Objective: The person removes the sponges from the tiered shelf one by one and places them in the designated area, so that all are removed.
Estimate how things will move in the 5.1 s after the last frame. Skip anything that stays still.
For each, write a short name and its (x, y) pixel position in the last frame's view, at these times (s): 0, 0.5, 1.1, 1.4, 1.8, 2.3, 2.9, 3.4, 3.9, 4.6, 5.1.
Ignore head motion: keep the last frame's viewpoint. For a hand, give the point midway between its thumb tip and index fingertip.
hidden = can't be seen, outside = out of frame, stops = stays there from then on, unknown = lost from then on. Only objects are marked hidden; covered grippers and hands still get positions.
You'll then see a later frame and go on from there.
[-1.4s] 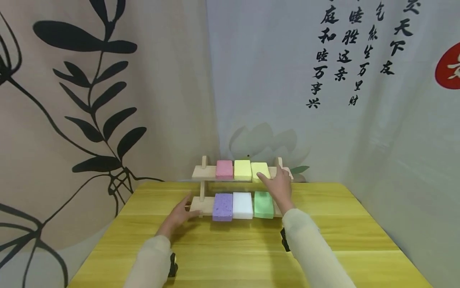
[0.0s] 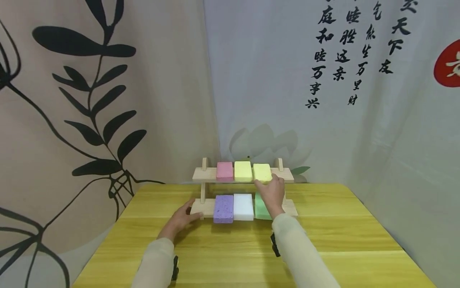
yellow sponge: (262, 173) (275, 166) (314, 163) (317, 173) (313, 186) (308, 199) (308, 203) stops
right hand: (259, 177) (274, 171) (311, 168) (316, 178) (311, 191) (308, 202) (311, 207) (313, 194) (303, 179) (286, 165) (260, 166)

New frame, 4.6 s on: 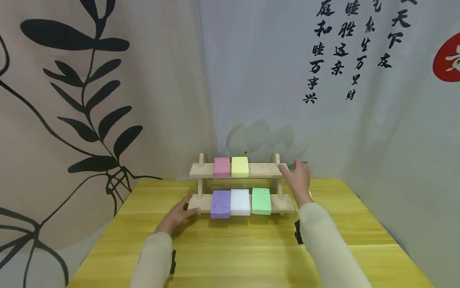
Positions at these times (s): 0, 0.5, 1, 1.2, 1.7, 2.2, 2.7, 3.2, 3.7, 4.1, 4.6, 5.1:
yellow sponge: (240, 166) (240, 166) (240, 166) (239, 166) (239, 166) (243, 167) (250, 163) (268, 158) (293, 152) (315, 156) (328, 173) (328, 186)
right hand: (283, 161) (257, 162) (240, 168) (236, 169) (234, 170) (239, 171) (248, 168) (268, 163) (293, 156) (315, 161) (327, 177) (327, 191)

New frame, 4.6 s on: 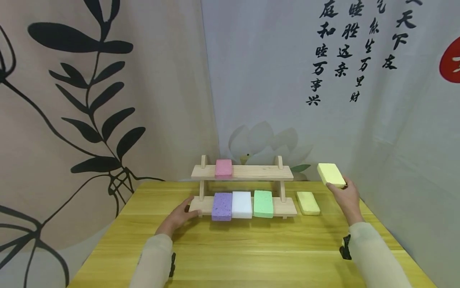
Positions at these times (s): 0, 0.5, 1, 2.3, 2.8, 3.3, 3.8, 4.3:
yellow sponge: (331, 175) (332, 189) (330, 197) (326, 203) stops
right hand: (330, 179) (331, 194) (330, 199) (334, 198) (330, 187) (320, 176) (307, 168) (281, 163)

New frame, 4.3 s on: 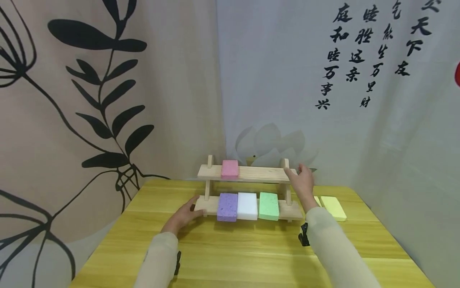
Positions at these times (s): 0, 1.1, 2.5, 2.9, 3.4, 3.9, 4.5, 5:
pink sponge: (230, 170) (230, 170) (232, 169) (238, 167) (254, 163) (288, 155) (338, 166) (356, 190)
right hand: (289, 165) (232, 170) (229, 172) (235, 171) (253, 167) (285, 160) (336, 171) (353, 194)

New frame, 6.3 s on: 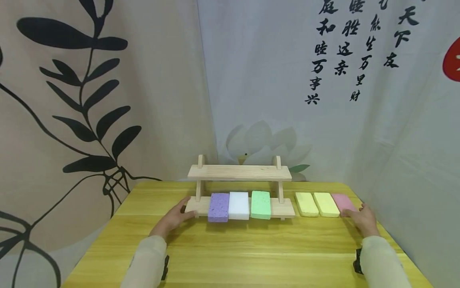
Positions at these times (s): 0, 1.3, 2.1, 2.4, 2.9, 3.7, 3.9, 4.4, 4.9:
green sponge: (261, 205) (261, 205) (261, 205) (261, 205) (260, 204) (261, 204) (261, 204) (265, 203) (272, 204)
right hand: (349, 206) (326, 195) (285, 193) (268, 199) (258, 206) (257, 209) (257, 209) (263, 206) (271, 207)

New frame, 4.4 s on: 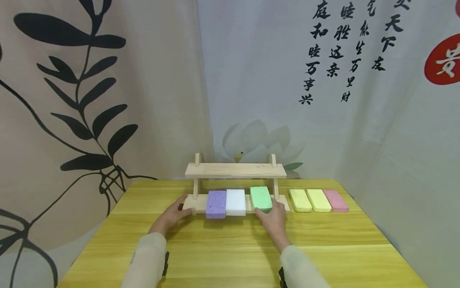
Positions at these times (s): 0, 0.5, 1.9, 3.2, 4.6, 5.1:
green sponge: (261, 199) (268, 200) (311, 216) (311, 224) stops
right hand: (259, 203) (267, 204) (311, 222) (308, 215) (282, 197) (269, 194)

